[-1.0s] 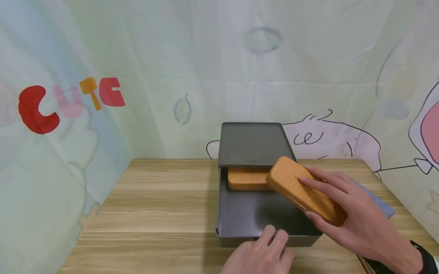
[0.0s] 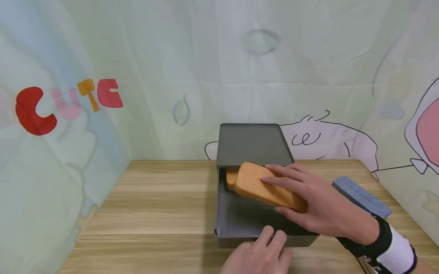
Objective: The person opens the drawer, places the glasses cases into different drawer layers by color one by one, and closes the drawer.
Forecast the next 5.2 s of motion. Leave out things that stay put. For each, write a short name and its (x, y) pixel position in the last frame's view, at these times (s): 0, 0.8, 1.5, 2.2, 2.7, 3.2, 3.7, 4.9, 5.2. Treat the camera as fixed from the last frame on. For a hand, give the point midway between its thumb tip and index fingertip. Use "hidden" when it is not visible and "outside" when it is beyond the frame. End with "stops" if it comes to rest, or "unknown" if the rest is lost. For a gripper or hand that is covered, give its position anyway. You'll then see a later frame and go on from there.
orange glasses case: (272, 188) (263, 196) (262, 200) stops
right hand: (261, 194) (253, 204) (251, 206) (250, 206) (249, 206) (248, 204) (249, 205) (281, 164) (280, 166)

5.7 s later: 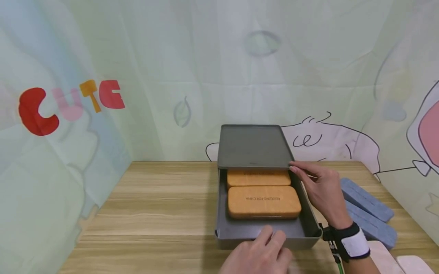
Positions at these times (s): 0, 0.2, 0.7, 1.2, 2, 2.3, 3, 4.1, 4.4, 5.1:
orange glasses case: (264, 202) (264, 201) (265, 198) (264, 194) (263, 189) (262, 187) (261, 182) (258, 175) (258, 174) (256, 171)
dark gray drawer: (266, 218) (266, 218) (267, 215) (266, 211) (265, 206) (264, 204) (263, 199) (259, 189) (259, 187) (257, 183)
left hand: (278, 266) (278, 263) (274, 254) (270, 239) (265, 229) (263, 226) (262, 219) (256, 204) (255, 202) (251, 193)

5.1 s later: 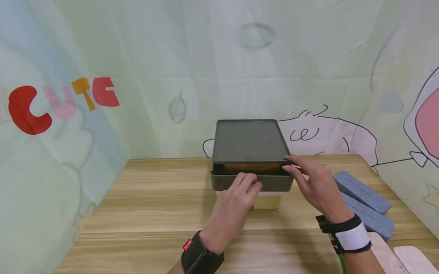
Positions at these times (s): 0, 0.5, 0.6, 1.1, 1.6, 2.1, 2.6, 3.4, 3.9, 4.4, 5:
left hand: (247, 188) (248, 186) (248, 185) (246, 183) (244, 181) (246, 181) (243, 192) (243, 193) (244, 196) (243, 200) (243, 204)

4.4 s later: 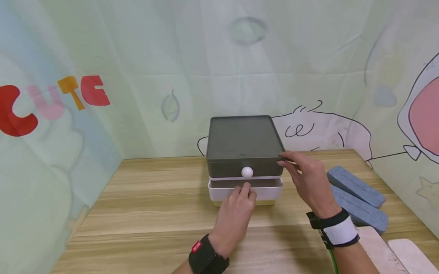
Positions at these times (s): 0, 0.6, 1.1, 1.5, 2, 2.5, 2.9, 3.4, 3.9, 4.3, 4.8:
white drawer: (246, 190) (246, 192) (246, 195) (247, 197) (248, 199) (248, 203) (249, 205) (250, 208) (250, 211) stops
left hand: (239, 198) (238, 203) (240, 208) (241, 213) (242, 217) (243, 223) (245, 229) (249, 234) (251, 238) (254, 244) (254, 246)

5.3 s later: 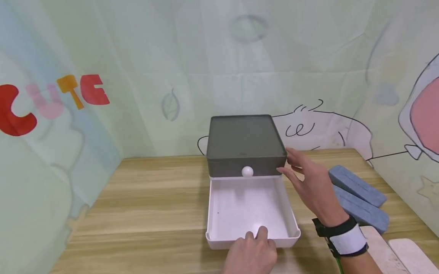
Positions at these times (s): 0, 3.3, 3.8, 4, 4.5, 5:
pale pink glasses case: (380, 250) hidden hidden hidden (368, 245) (360, 232)

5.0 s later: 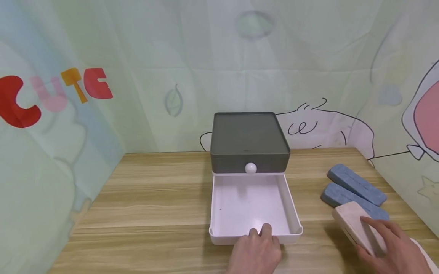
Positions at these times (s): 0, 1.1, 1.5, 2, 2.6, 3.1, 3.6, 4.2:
pale pink glasses case: (361, 230) (335, 203) (322, 199) (303, 194) (277, 191) (275, 193) (267, 197) (255, 196)
left hand: (258, 241) (258, 243) (258, 244) (259, 245) (261, 249) (261, 250) stops
right hand: (347, 230) (322, 207) (310, 202) (292, 198) (268, 197) (266, 199) (257, 207) (245, 203)

